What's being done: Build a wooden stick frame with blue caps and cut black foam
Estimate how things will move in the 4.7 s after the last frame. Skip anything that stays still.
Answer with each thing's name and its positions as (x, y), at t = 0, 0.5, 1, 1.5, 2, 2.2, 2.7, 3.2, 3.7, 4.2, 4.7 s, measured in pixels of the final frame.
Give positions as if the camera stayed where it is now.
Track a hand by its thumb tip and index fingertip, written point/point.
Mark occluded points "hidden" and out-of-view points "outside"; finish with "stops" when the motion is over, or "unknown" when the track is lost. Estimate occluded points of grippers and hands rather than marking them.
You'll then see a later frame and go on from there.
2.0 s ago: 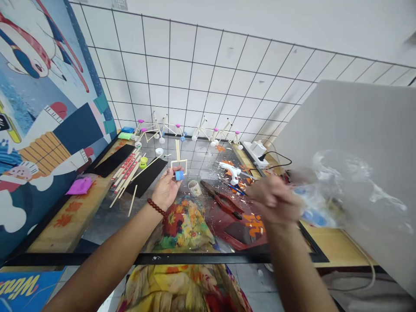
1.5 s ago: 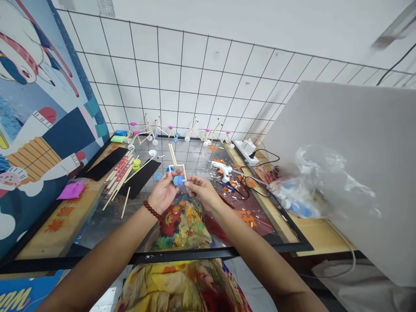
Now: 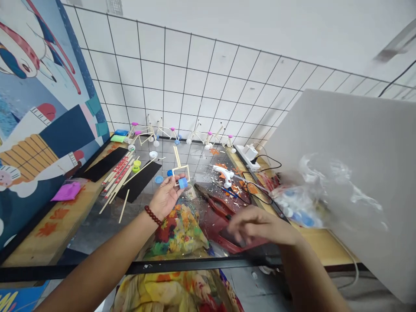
wooden stick frame with blue caps: (180, 172) (185, 179) (181, 187) (183, 188) (189, 190) (188, 190) (187, 191) (184, 185) stops
left hand: (176, 177)/(177, 179) (181, 179)/(183, 177) (184, 186)/(183, 186) (188, 188)/(185, 190) (192, 192)/(190, 192) (191, 192)/(189, 194) (191, 190)/(189, 191) (183, 183)/(183, 179) (181, 185)/(181, 178) (180, 184)/(181, 179) (187, 202)/(179, 188)
right hand: (236, 218)/(231, 228) (188, 181)/(189, 184) (185, 191)/(184, 192) (188, 187)/(187, 183) (188, 187)/(187, 188) (187, 189)/(186, 189) (191, 183)/(187, 182) (189, 186)/(190, 185) (189, 186)/(190, 186) (190, 186)/(189, 184) (190, 185)/(191, 189)

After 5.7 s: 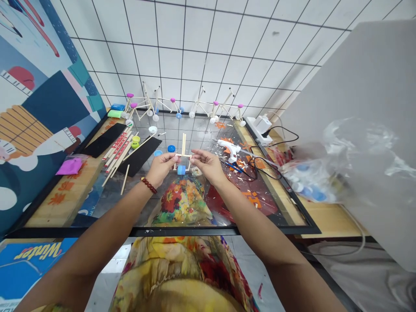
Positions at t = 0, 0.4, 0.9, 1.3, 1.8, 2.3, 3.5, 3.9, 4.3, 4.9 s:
wooden stick frame with blue caps: (183, 159) (178, 158) (177, 156) (174, 160) (175, 164) (176, 162) (181, 155) (175, 152) (183, 156) (181, 161)
left hand: (182, 157)/(181, 156) (179, 154)/(178, 154) (176, 150)/(174, 151) (176, 152)/(177, 152) (174, 151)/(175, 151) (179, 157)/(178, 157) (184, 157)/(184, 149) (170, 147)/(179, 147) (177, 151)/(184, 151) (181, 157)/(179, 158)
right hand: (190, 160)/(190, 151) (184, 166)/(185, 151) (182, 173)/(182, 158) (180, 171)/(178, 161) (182, 167)/(180, 169) (183, 165)/(181, 167) (183, 168)/(178, 164) (187, 166)/(183, 153) (190, 159)/(189, 162) (188, 162)/(187, 164)

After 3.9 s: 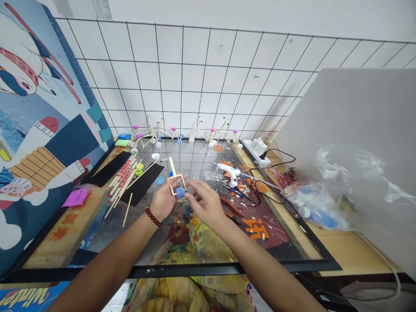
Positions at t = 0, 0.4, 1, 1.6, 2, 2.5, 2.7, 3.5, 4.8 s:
wooden stick frame with blue caps: (177, 181) (184, 184) (182, 189) (179, 184) (178, 182) (180, 183) (175, 179) (178, 179) (179, 181)
white hot glue gun: (231, 172) (231, 172) (231, 172) (231, 172) (233, 161) (221, 167) (210, 175) (206, 178) (206, 178)
left hand: (172, 176)/(180, 176) (178, 180)/(185, 180) (182, 186)/(181, 186) (177, 181)/(176, 183) (175, 180)/(174, 179) (179, 182)/(178, 180) (174, 178)/(172, 177) (178, 180)/(174, 179) (177, 181)/(174, 180)
right hand: (188, 195)/(184, 183) (191, 187)/(191, 190) (190, 191)/(189, 192) (228, 176)/(236, 182) (230, 170)/(230, 173) (213, 182)/(213, 177) (205, 188)/(204, 191) (200, 189)/(195, 186) (199, 188)/(196, 187)

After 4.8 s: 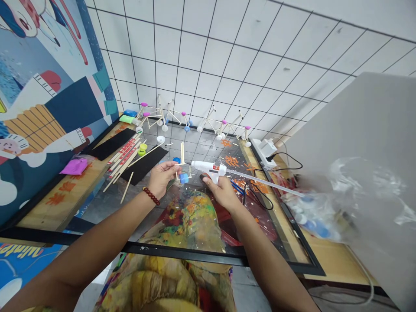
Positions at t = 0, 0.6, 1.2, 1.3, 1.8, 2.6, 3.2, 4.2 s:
wooden stick frame with blue caps: (183, 167) (187, 169) (191, 171) (194, 169) (197, 169) (187, 162) (186, 164) (188, 165)
white hot glue gun: (211, 169) (224, 163) (215, 166) (218, 166) (217, 166) (216, 169) stops
left hand: (182, 166)/(178, 165) (185, 167)/(181, 166) (188, 169)/(184, 166) (189, 171)/(183, 166) (201, 174)/(199, 172) (187, 163)/(185, 167) stops
right hand: (204, 178)/(199, 176) (207, 173)/(210, 169) (198, 178)/(201, 177) (199, 177)/(203, 176) (197, 175)/(202, 172) (208, 177)/(205, 174) (205, 176)/(204, 170) (205, 176)/(201, 175)

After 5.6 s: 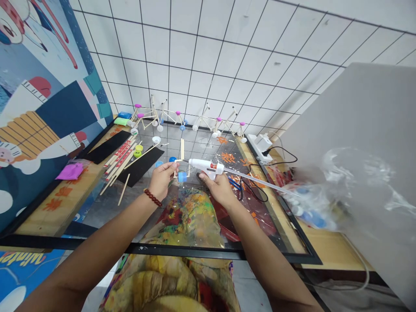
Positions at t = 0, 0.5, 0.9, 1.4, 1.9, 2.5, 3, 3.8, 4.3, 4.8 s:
left hand: (181, 163)/(180, 166) (179, 161)/(179, 163) (178, 160)/(178, 163) (186, 169)/(186, 174) (186, 169)/(186, 173) (186, 170)/(186, 173) (187, 171)/(187, 174) (185, 169)/(184, 173) (181, 165)/(181, 168) (176, 160)/(174, 161)

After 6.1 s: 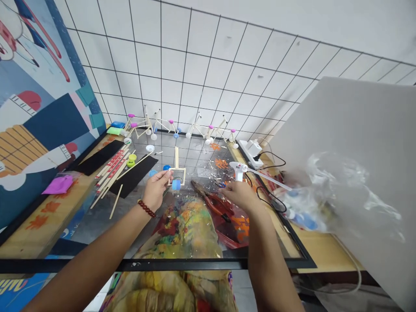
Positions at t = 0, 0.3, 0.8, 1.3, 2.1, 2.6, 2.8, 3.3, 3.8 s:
wooden stick frame with blue caps: (177, 172) (187, 184) (195, 192) (192, 192) (191, 191) (189, 189) (185, 185) (164, 170) (189, 190)
left hand: (173, 172)/(173, 173) (184, 181)/(184, 183) (196, 194)/(197, 191) (195, 190)/(194, 200) (187, 185)/(186, 198) (185, 183)/(185, 196) (180, 178)/(182, 191) (160, 166)/(164, 174) (184, 184)/(185, 196)
right hand: (221, 187)/(226, 195) (202, 176)/(199, 176) (198, 180)/(201, 186) (195, 181)/(197, 185) (194, 180)/(196, 186) (200, 184)/(196, 175) (203, 180)/(201, 183) (228, 170)/(229, 172) (204, 173)/(196, 180)

